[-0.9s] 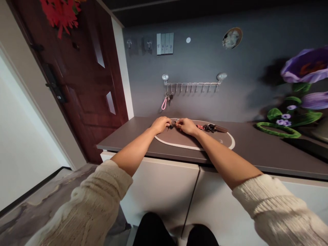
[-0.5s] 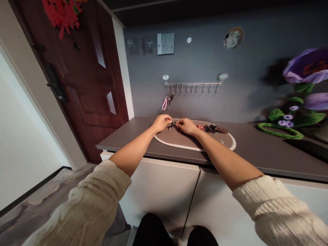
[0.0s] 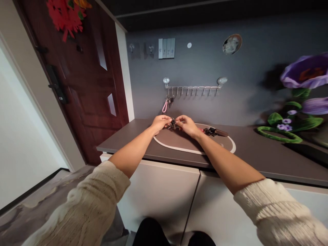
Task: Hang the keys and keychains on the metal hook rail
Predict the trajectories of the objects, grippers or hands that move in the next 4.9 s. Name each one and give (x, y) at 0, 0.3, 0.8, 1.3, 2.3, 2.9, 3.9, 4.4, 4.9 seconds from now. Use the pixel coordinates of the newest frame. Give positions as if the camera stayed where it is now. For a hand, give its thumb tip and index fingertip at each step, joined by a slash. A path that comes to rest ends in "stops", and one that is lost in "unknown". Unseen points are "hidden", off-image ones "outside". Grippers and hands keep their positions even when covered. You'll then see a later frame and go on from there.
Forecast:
black-headed keys on a ring: (173, 124) (173, 125) (174, 123) (175, 123) (177, 99) stops
left hand: (173, 120)/(171, 120) (174, 119)/(172, 120) (175, 119)/(174, 120) (176, 119)/(175, 120) (169, 121)/(171, 122) (168, 120)/(170, 122) (168, 122)/(169, 123) (174, 127)/(171, 128) (169, 126)/(169, 128)
right hand: (176, 122)/(176, 121) (175, 121)/(176, 121) (175, 121)/(177, 122) (177, 119)/(178, 121) (178, 94)/(179, 97) (180, 97)/(178, 97) (183, 106)/(182, 105) (182, 118)/(182, 119) (179, 126)/(178, 126)

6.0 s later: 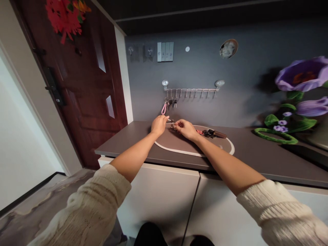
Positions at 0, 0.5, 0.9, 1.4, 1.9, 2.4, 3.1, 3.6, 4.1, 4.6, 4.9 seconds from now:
silver keys on a ring: (172, 123) (172, 121) (172, 121) (177, 122) (181, 120) (183, 103) (181, 103) stops
left hand: (168, 117)/(167, 121) (168, 115)/(167, 121) (166, 114)/(166, 121) (173, 121)/(172, 128) (174, 126)/(174, 127) (173, 124)/(173, 127) (173, 125)/(173, 128) (172, 125)/(172, 127) (171, 128)/(171, 129) (175, 129)/(173, 129) (178, 128)/(176, 128)
right hand: (174, 127)/(175, 126) (174, 125)/(175, 125) (177, 120)/(177, 121) (180, 117)/(181, 118) (183, 115)/(183, 116) (186, 98)/(184, 99) (185, 97)/(182, 97) (185, 100)/(183, 100) (184, 110)/(185, 110) (189, 125)/(186, 124) (188, 126)/(185, 125)

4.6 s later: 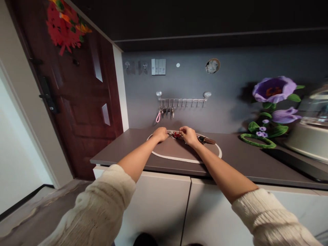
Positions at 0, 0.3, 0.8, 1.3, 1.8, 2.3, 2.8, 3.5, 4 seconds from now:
keychain with brown-gold strap: (172, 135) (172, 135) (171, 133) (169, 132) (170, 129) (172, 129) (175, 132) (177, 134) (181, 126)
left hand: (168, 136)/(167, 136) (171, 134)/(170, 135) (167, 131)/(168, 132) (166, 126)/(168, 128) (167, 121)/(168, 123) (167, 118)/(168, 120) (172, 119)/(172, 121) (176, 121)/(175, 122) (171, 127)/(172, 130)
right hand: (181, 132)/(179, 131) (180, 133)/(178, 132) (179, 134)/(177, 133) (179, 134)/(176, 133) (179, 134)/(176, 133) (179, 129)/(176, 129) (178, 124)/(176, 125) (179, 124)/(177, 126) (183, 116)/(182, 118)

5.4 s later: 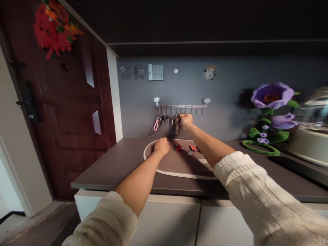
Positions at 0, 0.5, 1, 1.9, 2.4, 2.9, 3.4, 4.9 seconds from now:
small metal key bunch: (190, 152) (190, 152) (190, 152) (190, 153) (191, 152) (190, 148) (189, 148) (184, 118)
left hand: (167, 142)/(167, 143) (167, 142)/(167, 143) (170, 142)/(169, 143) (187, 151)/(189, 151) (190, 153)/(190, 154) (189, 146)/(189, 148) (187, 142)/(187, 144) (171, 143)/(172, 145)

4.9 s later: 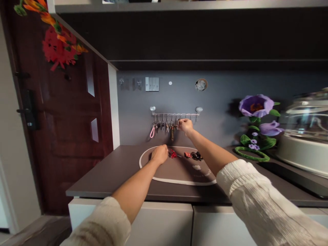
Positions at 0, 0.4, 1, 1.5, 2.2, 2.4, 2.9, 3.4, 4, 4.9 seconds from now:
keys with red cord: (173, 154) (173, 154) (173, 154) (173, 154) (173, 154) (175, 155) (175, 152) (171, 150) (171, 150) (175, 148)
left hand: (167, 150)/(167, 152) (166, 150)/(167, 152) (167, 150)/(167, 152) (166, 150)/(168, 152) (173, 157)/(173, 156) (173, 158)/(175, 157) (174, 153)/(174, 154) (172, 144)/(171, 144) (171, 143)/(170, 141) (174, 143)/(173, 143)
right hand: (180, 121)/(179, 121) (179, 120)/(178, 120) (177, 122)/(175, 123) (177, 126)/(176, 127) (180, 148)/(178, 146) (178, 152)/(176, 151) (177, 152)/(175, 151) (176, 150)/(174, 149) (172, 149)/(172, 147) (179, 143)/(179, 144)

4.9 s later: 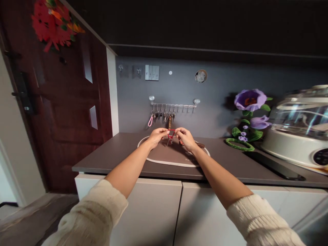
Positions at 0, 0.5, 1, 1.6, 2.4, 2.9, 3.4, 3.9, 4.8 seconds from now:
keys with red cord: (171, 135) (173, 134) (181, 120) (180, 117) (178, 118) stops
left hand: (170, 132)/(170, 131) (172, 132)/(172, 133) (171, 139)/(168, 142) (170, 140)/(169, 143) (170, 141)/(168, 143) (170, 141)/(169, 143) (174, 142)/(173, 142) (180, 142)/(181, 143) (180, 141)/(182, 142)
right hand: (175, 131)/(175, 132) (177, 125)/(175, 126) (181, 112)/(183, 114) (182, 110)/(179, 110) unknown

